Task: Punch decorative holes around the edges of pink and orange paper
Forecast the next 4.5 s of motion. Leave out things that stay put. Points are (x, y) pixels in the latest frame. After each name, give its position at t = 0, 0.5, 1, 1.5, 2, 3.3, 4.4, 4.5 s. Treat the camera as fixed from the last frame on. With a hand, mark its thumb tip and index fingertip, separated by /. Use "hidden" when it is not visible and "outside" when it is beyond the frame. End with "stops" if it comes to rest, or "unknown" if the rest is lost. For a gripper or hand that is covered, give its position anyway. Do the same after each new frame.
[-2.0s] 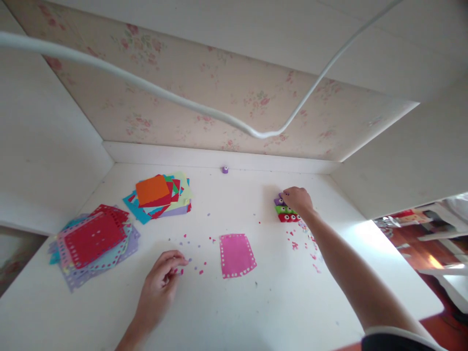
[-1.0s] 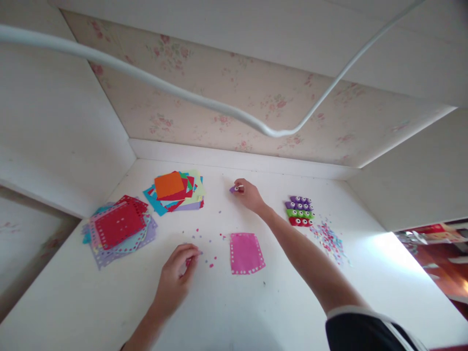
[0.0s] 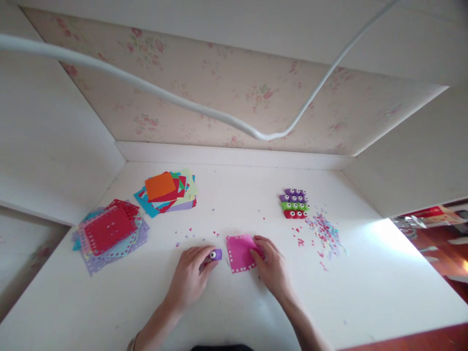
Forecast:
small purple craft punch: (216, 254) (217, 256) (219, 259) (219, 261) (220, 261) (222, 261) (257, 224) (278, 201)
pink paper square with punched edges: (242, 253) (239, 247) (237, 248) (232, 247) (232, 246) (231, 245) (237, 249) (237, 249)
left hand: (216, 261)/(217, 249) (217, 263)/(218, 251) (219, 265)/(220, 253) (219, 268)/(221, 255) (220, 269)/(221, 258) (223, 256)/(223, 261) (207, 272)/(211, 264) (204, 273)/(209, 269)
right hand: (253, 248)/(251, 243) (250, 242)/(249, 238) (247, 244)/(247, 239) (244, 261)/(241, 240) (240, 265)/(233, 252) (240, 265)/(234, 252) (260, 224)/(259, 222) (277, 203)/(277, 201)

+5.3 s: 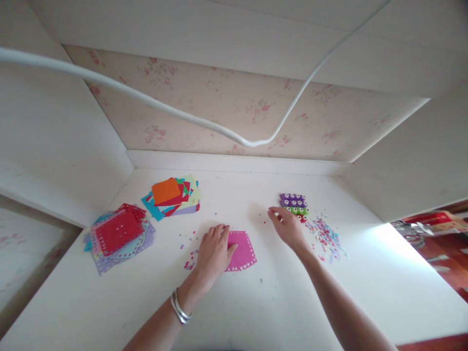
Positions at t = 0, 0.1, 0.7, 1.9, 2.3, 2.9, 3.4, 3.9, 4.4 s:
pink paper square with punched edges: (239, 251) (238, 249) (189, 220) (116, 223) stops
left hand: (233, 244)/(232, 228) (232, 242)/(231, 226) (176, 225)/(176, 226) (137, 240)/(128, 237) (151, 255)/(146, 246) (186, 256)/(186, 251) (191, 268)/(193, 265) (196, 270)/(198, 266) (178, 263)/(177, 260)
right hand: (271, 211)/(268, 210) (269, 220)/(266, 220) (198, 273)/(193, 268) (290, 238)/(290, 231) (167, 269)/(169, 255) (295, 233)/(293, 226) (222, 211)/(224, 203) (298, 240)/(298, 233) (208, 259)/(210, 245)

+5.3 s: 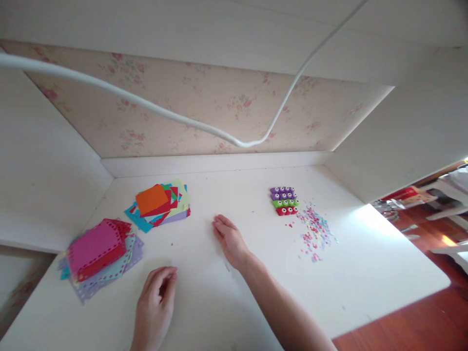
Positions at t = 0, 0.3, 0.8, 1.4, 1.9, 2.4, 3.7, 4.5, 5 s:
cluster of purple, green and red craft punches: (284, 201) (284, 201) (284, 201) (283, 199) (283, 198) (276, 196) (223, 177) (225, 180) (225, 180)
small purple craft punch: hidden hidden hidden hidden hidden hidden (283, 185) (276, 184) (239, 170)
left hand: (175, 274)/(175, 271) (181, 274)/(182, 271) (182, 275)/(184, 273) (185, 278)/(187, 274) (186, 276)/(190, 272) (187, 276)/(190, 272) (183, 275)/(189, 272) stops
right hand: (216, 224)/(219, 216) (280, 222)/(284, 217) (270, 224)/(271, 220) (279, 199)/(286, 189) (274, 196)/(279, 187) (268, 192)/(271, 184) (215, 175)/(226, 167) (278, 186)/(277, 185) (241, 173)/(240, 170)

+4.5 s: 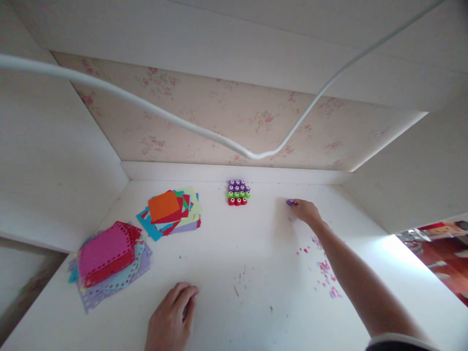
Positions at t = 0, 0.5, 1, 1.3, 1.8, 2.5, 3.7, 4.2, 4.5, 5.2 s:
small purple craft punch: (291, 203) (253, 184) (249, 184) (246, 182) stops
orange paper square: (164, 206) (164, 206) (164, 206) (164, 206) (164, 206) (164, 206) (178, 198) (225, 262) (230, 269) (234, 271)
left hand: (192, 296)/(198, 291) (190, 295)/(198, 293) (190, 295)/(198, 294) (190, 295)/(197, 295) (191, 296)/(198, 294) (180, 252)/(184, 249) (173, 211)/(176, 197) (230, 287)/(232, 265) (231, 291)/(233, 269) (227, 289)/(236, 281)
right hand: (293, 204)/(290, 203) (254, 187)/(253, 183) (251, 186)/(249, 185) (249, 185)/(248, 184) (252, 186)/(248, 184) (261, 286)/(252, 271) (244, 294)/(233, 286) (243, 292)/(233, 287) (259, 281)/(261, 304) (245, 285)/(253, 307)

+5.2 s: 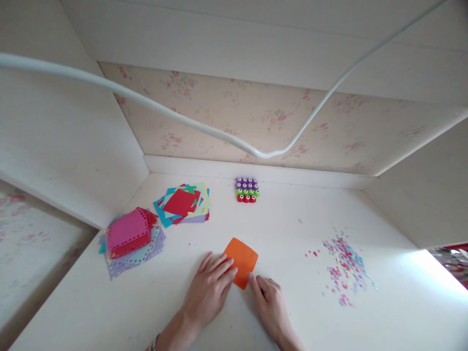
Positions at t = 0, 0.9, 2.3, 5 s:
left hand: (231, 277)/(241, 272) (178, 206)/(181, 192) (179, 207)/(190, 196) (179, 204)/(185, 196)

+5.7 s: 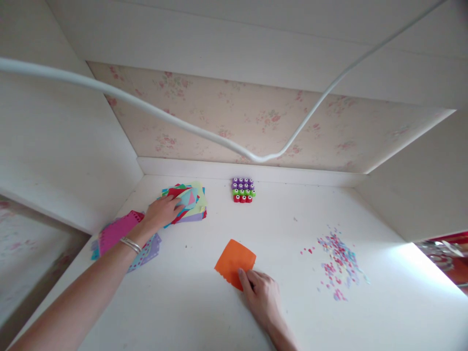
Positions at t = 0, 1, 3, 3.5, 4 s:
left hand: (182, 204)/(181, 202) (171, 203)/(186, 191) (171, 205)/(179, 199) (176, 205)/(180, 204) (173, 210)/(177, 201)

